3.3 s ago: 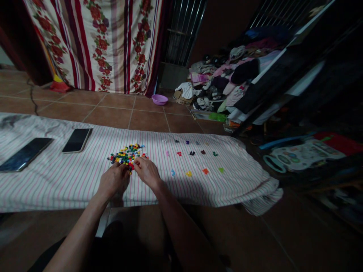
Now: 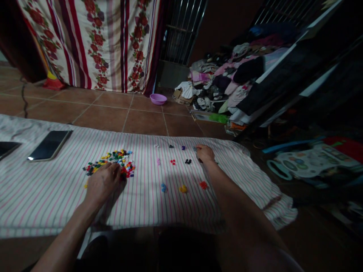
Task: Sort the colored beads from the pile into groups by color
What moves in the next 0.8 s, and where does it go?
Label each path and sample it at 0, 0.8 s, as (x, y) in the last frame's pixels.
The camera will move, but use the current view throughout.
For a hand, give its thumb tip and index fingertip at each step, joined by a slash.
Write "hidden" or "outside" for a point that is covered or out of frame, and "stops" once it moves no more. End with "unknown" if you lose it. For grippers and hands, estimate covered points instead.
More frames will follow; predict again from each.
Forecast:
left hand: (120, 168)/(118, 171) (91, 170)/(97, 167)
right hand: (198, 149)/(195, 148) (150, 156)/(145, 156)

